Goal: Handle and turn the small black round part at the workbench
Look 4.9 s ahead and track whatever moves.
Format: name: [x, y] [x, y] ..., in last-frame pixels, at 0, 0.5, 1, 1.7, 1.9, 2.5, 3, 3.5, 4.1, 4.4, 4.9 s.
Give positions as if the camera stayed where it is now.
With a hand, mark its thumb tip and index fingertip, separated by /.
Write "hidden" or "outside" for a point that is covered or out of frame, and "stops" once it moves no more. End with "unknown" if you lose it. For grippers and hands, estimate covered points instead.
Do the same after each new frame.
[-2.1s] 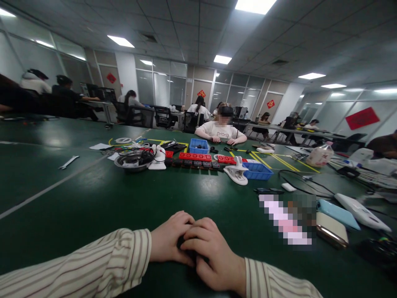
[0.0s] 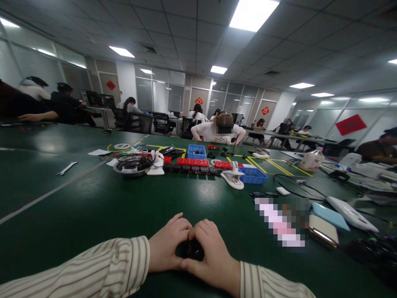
black round cap: [192, 249] [191, 254] [191, 252] [191, 252] [189, 255] [191, 255] [191, 252] [191, 257] [190, 253] [187, 256] [191, 255]
left hand: [192, 270]/[195, 246] [190, 276]/[198, 244] [187, 271]/[193, 249] [187, 272]/[191, 250] [187, 273]/[197, 251] [185, 272]/[193, 251] [193, 278]/[196, 246] [188, 279]/[200, 246] [191, 278]/[192, 250] [185, 277]/[197, 252] [192, 281]/[193, 248]
right hand: [180, 259]/[191, 245] [191, 267]/[183, 251] [188, 261]/[187, 251] [186, 260]/[187, 251] [193, 266]/[183, 257] [190, 262]/[186, 254] [182, 265]/[188, 245] [189, 269]/[183, 252] [177, 266]/[190, 248] [184, 264]/[184, 254] [179, 272]/[189, 248]

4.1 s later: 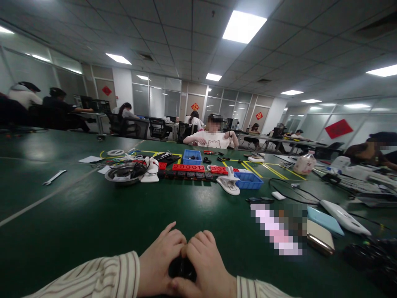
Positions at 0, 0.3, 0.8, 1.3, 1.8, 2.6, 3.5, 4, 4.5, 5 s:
left hand: [184, 296]/[186, 264] [178, 295]/[191, 267] outside/[187, 262] [184, 291]/[190, 255] [178, 283]/[190, 263] [176, 284]/[187, 265] [183, 290]/[190, 259] [180, 285]/[189, 263] [188, 291]/[188, 254] [185, 288]/[191, 256]
right hand: [168, 285]/[184, 262] [176, 282]/[176, 269] [170, 292]/[183, 263] [174, 286]/[178, 252] [184, 279]/[177, 265] [179, 279]/[182, 262] [179, 284]/[177, 259] [176, 277]/[181, 260] [175, 278]/[185, 254] [180, 279]/[181, 254]

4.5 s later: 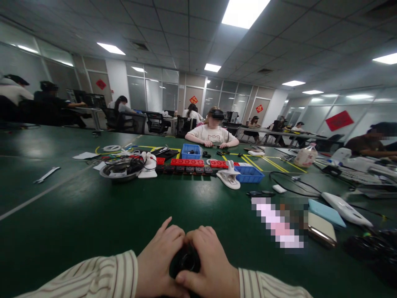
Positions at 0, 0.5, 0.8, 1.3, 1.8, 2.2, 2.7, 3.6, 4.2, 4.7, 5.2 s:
black round cap: [186, 261] [185, 261] [185, 260] [203, 229] [209, 230] [196, 282] outside hidden hidden hidden hidden
black round threaded fitting: [177, 265] [176, 264] [176, 262] [180, 242] [210, 229] [210, 229] [210, 229] [210, 229] hidden hidden outside
left hand: [187, 289]/[188, 251] [184, 285]/[191, 252] [181, 280]/[187, 255] [185, 258]/[181, 239] [174, 221]/[174, 207] [174, 223]/[176, 210] [181, 235]/[180, 216] [184, 241]/[181, 216] [183, 242]/[181, 216] [179, 241]/[179, 216] [177, 240]/[179, 215]
right hand: [173, 279]/[184, 251] [179, 278]/[180, 251] [174, 274]/[183, 255] [197, 228]/[199, 222] [200, 236]/[200, 216] outside/[186, 274] outside [285, 259]/[279, 244] [233, 269]/[215, 253] unknown

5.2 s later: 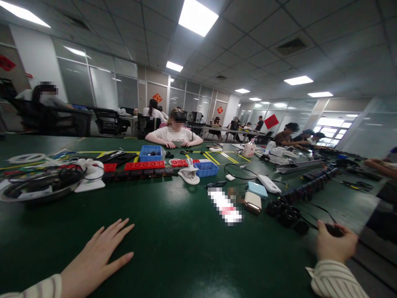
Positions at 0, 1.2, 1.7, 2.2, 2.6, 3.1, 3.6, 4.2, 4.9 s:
black round threaded fitting: [334, 230] [304, 224] hidden hidden hidden hidden hidden hidden hidden
black round connector assembly: hidden hidden hidden [270, 214] [217, 278] [108, 287] [122, 274] [124, 265] [127, 264]
left hand: [129, 251]/[133, 224] [134, 252]/[134, 225] [133, 251]/[134, 224] [133, 251]/[134, 225] [133, 265]/[138, 229] outside/[120, 275] [125, 292]/[129, 266] [130, 278]/[132, 257] [128, 279]/[128, 261]
right hand: [318, 218]/[332, 223] [303, 220]/[300, 217] [274, 205]/[277, 205] [265, 218]/[268, 220] [222, 295]/[216, 294] outside/[104, 277] outside/[115, 261] [108, 282]/[121, 253] [110, 285]/[122, 253]

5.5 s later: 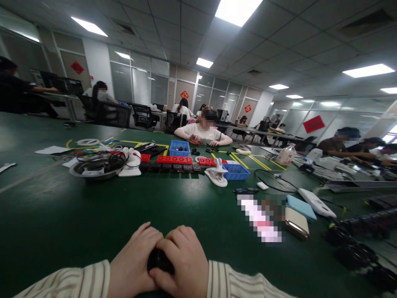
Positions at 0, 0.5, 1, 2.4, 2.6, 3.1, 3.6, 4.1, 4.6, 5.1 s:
black round connector assembly: [161, 262] [155, 262] [161, 268] [162, 273] [161, 272] [160, 274] [159, 276] [160, 285] [149, 270] [161, 276]
left hand: [159, 272]/[163, 256] [161, 289]/[172, 253] [160, 283]/[167, 259] outside/[176, 251] outside/[168, 262] outside/[179, 253] [159, 295]/[167, 268] outside/[174, 261] outside/[169, 268] outside/[168, 263]
right hand: [150, 275]/[155, 248] [156, 292]/[155, 294] [150, 280]/[158, 257] outside/[153, 259] [145, 291]/[160, 260] outside/[143, 295] [144, 293]/[154, 267] outside/[153, 274] outside outside/[160, 262]

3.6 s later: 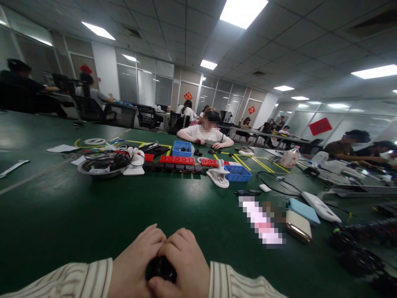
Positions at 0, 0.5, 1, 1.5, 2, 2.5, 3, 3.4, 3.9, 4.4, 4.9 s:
black round connector assembly: [161, 271] [161, 279] [151, 265] [162, 271] [152, 270] [160, 270] [161, 274] [160, 272] [162, 274] [154, 265] [162, 273]
left hand: [160, 290]/[168, 264] outside/[174, 257] [160, 293]/[169, 264] outside/[169, 259] outside/[178, 252] [160, 290]/[167, 266] outside/[173, 255] [158, 287]/[169, 263] [168, 295]/[172, 256] outside/[174, 254] [162, 293]/[168, 260]
right hand: [145, 286]/[156, 262] outside/[155, 268] [149, 296]/[150, 294] [145, 295]/[161, 257] outside [145, 284]/[160, 260] outside/[157, 259] [146, 285]/[154, 266] outside/[156, 257] outside/[146, 295] outside/[164, 257]

